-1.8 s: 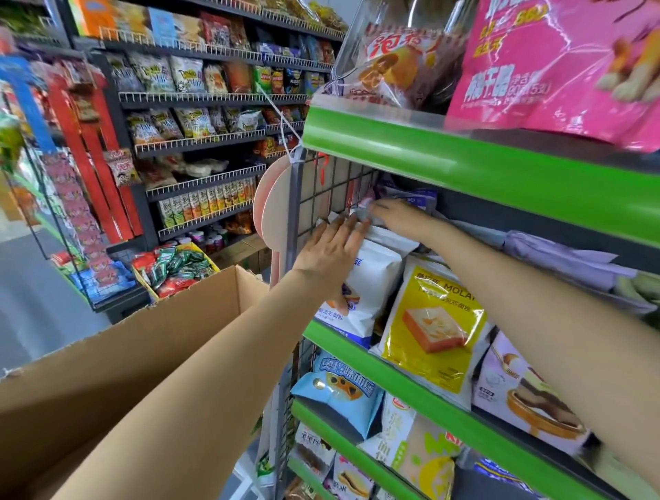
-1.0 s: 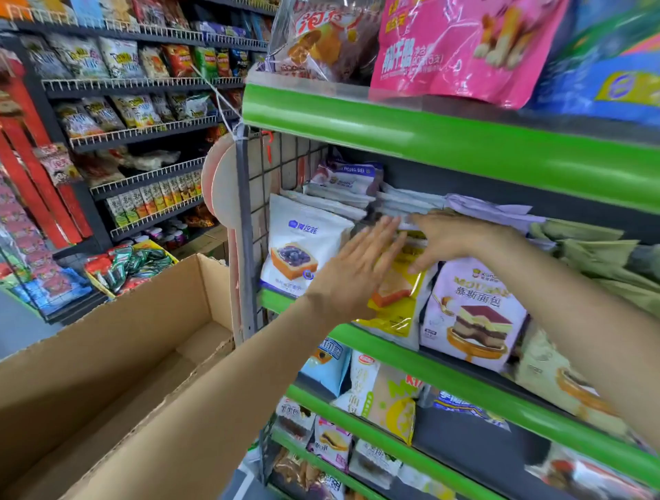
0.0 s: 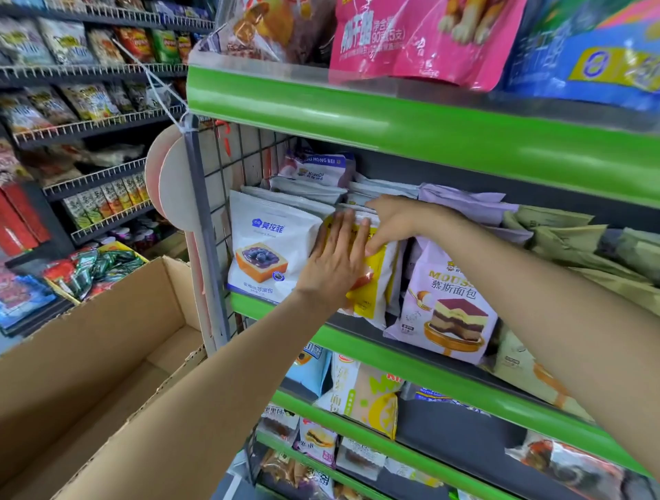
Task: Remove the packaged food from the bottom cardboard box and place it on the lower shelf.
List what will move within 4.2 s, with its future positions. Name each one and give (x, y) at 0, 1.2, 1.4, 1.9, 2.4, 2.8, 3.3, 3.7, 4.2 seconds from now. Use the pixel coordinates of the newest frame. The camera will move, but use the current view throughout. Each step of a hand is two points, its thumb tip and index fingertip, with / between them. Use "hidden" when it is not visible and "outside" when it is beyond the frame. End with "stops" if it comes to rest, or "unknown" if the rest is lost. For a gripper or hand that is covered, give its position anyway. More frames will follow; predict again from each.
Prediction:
yellow Molafei bread packet: (366, 273) (351, 269) stops
purple mousse bread packet: (451, 304) (462, 298) (459, 291) (455, 294) (451, 287) (442, 292) stops
beige mousse bread packet: (541, 371) (541, 371) (541, 371) (541, 371) (541, 371) (584, 339) (565, 332) (570, 328) (571, 329)
left hand: (356, 293)/(346, 233) (428, 349)/(476, 252) (424, 334)/(475, 241) (443, 320)/(464, 221) (511, 316)/(533, 259) (551, 376)/(590, 273) (540, 370)/(580, 267) (543, 365)/(605, 266) (543, 364)/(611, 264)
right hand: (361, 254)/(369, 221) (483, 299)/(479, 216) (475, 292)/(473, 217) (459, 277)/(459, 209) (580, 237)/(568, 212) (606, 265)/(591, 279) (579, 256)/(557, 228) (561, 232)/(546, 238) (568, 233)/(562, 222)

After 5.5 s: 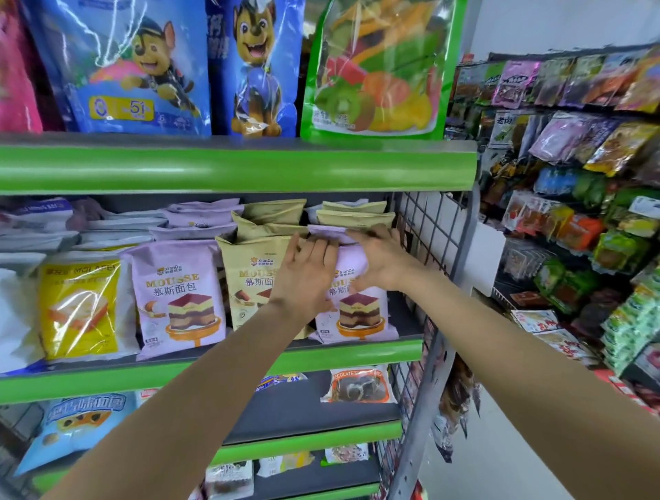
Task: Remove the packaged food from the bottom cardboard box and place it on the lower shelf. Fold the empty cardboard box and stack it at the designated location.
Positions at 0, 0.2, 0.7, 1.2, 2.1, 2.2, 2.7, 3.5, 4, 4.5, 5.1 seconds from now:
purple mousse bread packet: (354, 294) (357, 294) (357, 293) (358, 294) (354, 289) (353, 291) (349, 292) (339, 309) hidden hidden hidden
left hand: (336, 300)/(331, 234) (347, 312)/(350, 230) (348, 311)/(349, 237) (347, 313)/(349, 242) (347, 310)/(343, 235) (349, 312)/(342, 234) (287, 317)/(292, 233) (130, 323)/(133, 305) outside outside unknown
right hand: (349, 290)/(347, 228) (360, 211)/(365, 203) (343, 226)/(352, 216) (337, 228)/(348, 211) (342, 234)/(334, 232) (348, 262)/(337, 240) (325, 303)/(320, 227) (170, 332)/(168, 309) outside outside unknown

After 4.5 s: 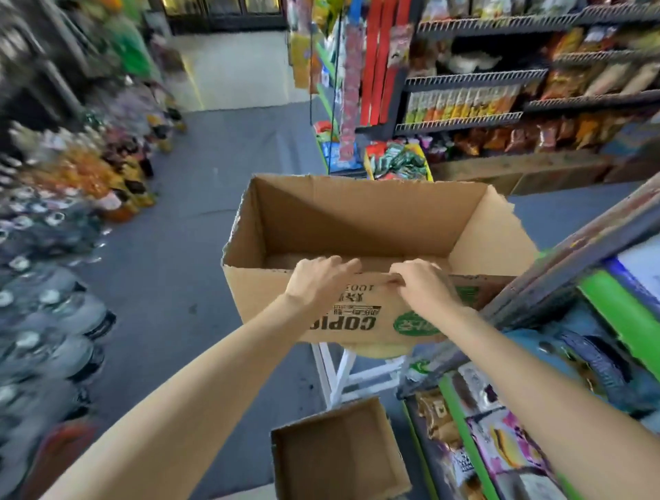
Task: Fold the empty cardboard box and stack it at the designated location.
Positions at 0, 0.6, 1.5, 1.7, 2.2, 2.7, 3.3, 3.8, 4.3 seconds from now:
brown Copico cardboard box: (376, 263) (140, 435) outside outside outside outside outside outside outside
left hand: (337, 270)/(354, 257) (79, 395)/(102, 368) unknown
right hand: (397, 278)/(390, 277) (139, 397)/(156, 377) unknown

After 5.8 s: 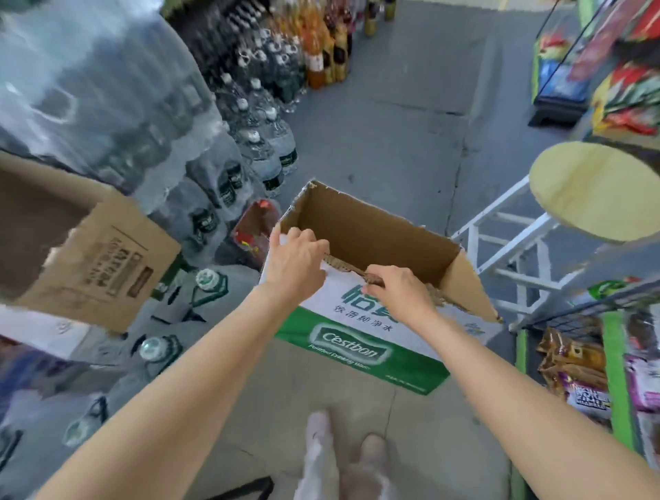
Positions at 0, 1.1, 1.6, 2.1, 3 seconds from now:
green and white Cestbon cardboard box: (376, 289) (177, 176) (58, 185) (68, 180) (62, 179)
left hand: (327, 264)/(328, 246) outside outside outside outside
right hand: (360, 284)/(366, 288) outside outside outside outside

